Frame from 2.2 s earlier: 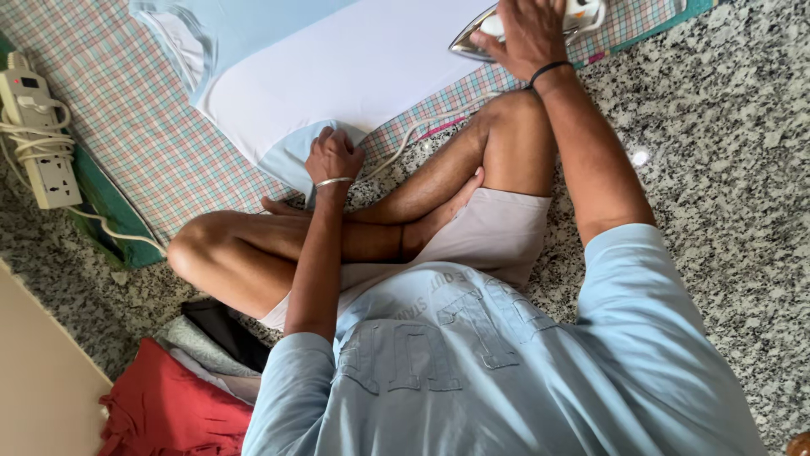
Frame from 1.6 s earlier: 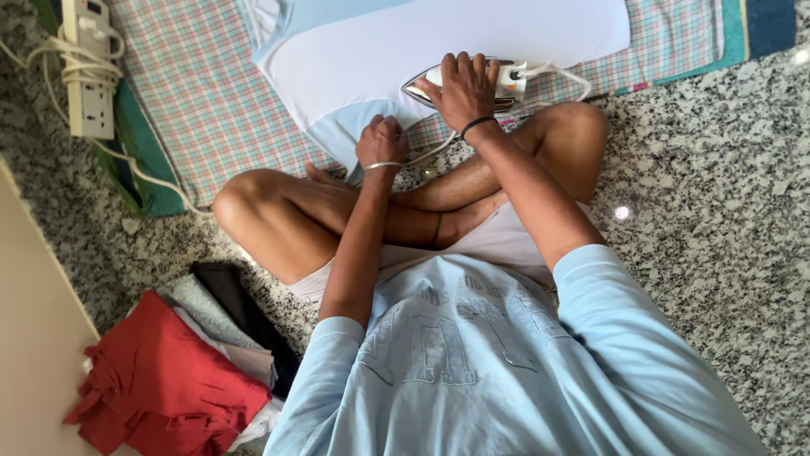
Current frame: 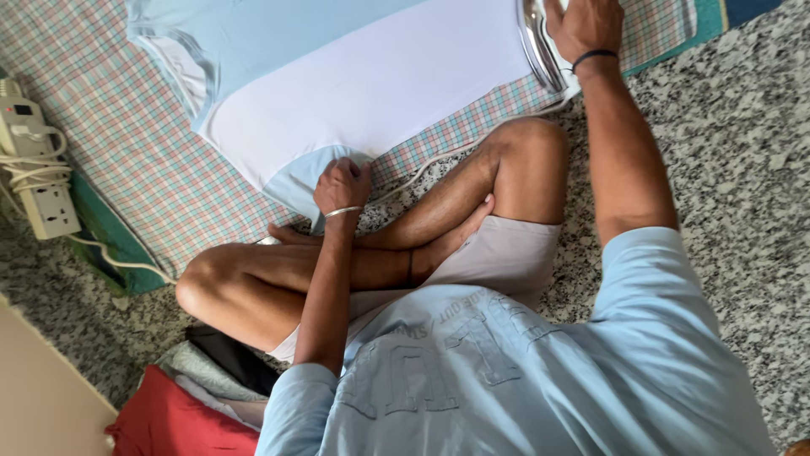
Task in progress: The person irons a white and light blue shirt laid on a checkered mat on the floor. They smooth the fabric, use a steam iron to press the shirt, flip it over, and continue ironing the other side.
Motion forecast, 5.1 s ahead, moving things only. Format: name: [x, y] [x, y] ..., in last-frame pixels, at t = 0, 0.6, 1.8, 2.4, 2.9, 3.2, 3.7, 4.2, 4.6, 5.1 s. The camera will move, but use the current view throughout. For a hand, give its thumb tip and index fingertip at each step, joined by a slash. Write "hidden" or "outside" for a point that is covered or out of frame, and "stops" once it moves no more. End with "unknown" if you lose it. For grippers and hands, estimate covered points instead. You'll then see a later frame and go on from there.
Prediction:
white and chrome iron: [552, 41] [361, 72] [235, 11] outside [281, 12] [258, 30] outside [239, 25] outside outside
left hand: [366, 168]/[353, 176] [188, 121]/[187, 124] [357, 162]/[354, 163] [376, 181]/[384, 174] [359, 172]/[363, 171] [371, 173]/[373, 171] [373, 173]/[376, 173] [366, 167]/[373, 160] [368, 160]/[371, 158] [316, 117]/[318, 113]
right hand: [539, 3]/outside [336, 82]/[354, 54] outside outside outside [220, 16]/outside outside [197, 7]/outside outside outside

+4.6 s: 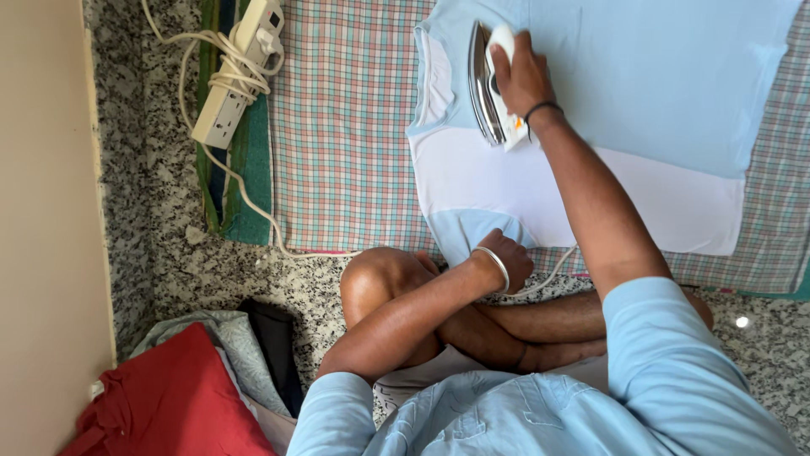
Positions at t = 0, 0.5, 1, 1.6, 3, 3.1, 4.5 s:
white and chrome iron: [499, 86] [496, 75] [514, 72] [503, 68] [471, 10] [463, 16] [493, 32]
left hand: [514, 279]/[510, 277] [512, 226]/[506, 220] outside [440, 2]/[425, 2] [416, 26]/[408, 31] [415, 31]/[407, 35] [441, 33]/[426, 41]
right hand: [492, 47]/[512, 45] [488, 39]/[507, 22] [504, 48]/[522, 48] [494, 35]/[512, 38] outside outside outside

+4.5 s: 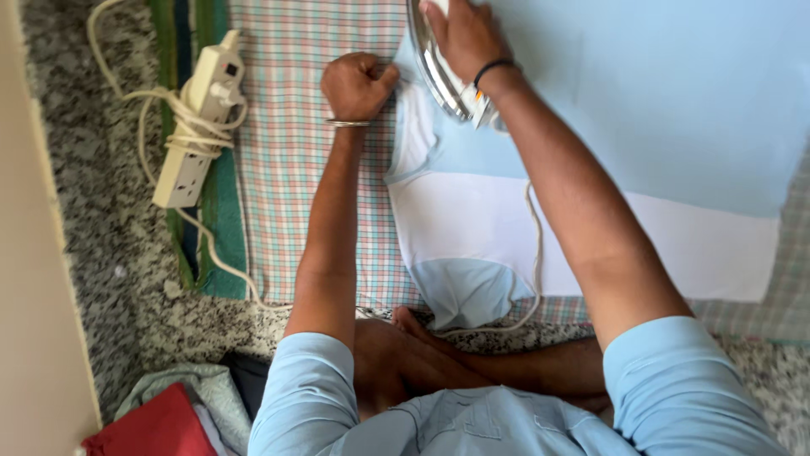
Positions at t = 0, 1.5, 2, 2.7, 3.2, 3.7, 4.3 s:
white and chrome iron: [451, 61] hidden [548, 89] [520, 150] [485, 76] [624, 147] [472, 182]
left hand: [391, 68]/[375, 80] [370, 64]/[359, 79] [376, 63]/[362, 77] [370, 62]/[360, 78] [370, 63]/[359, 78] [377, 96]/[359, 104] [385, 232]/[373, 195]

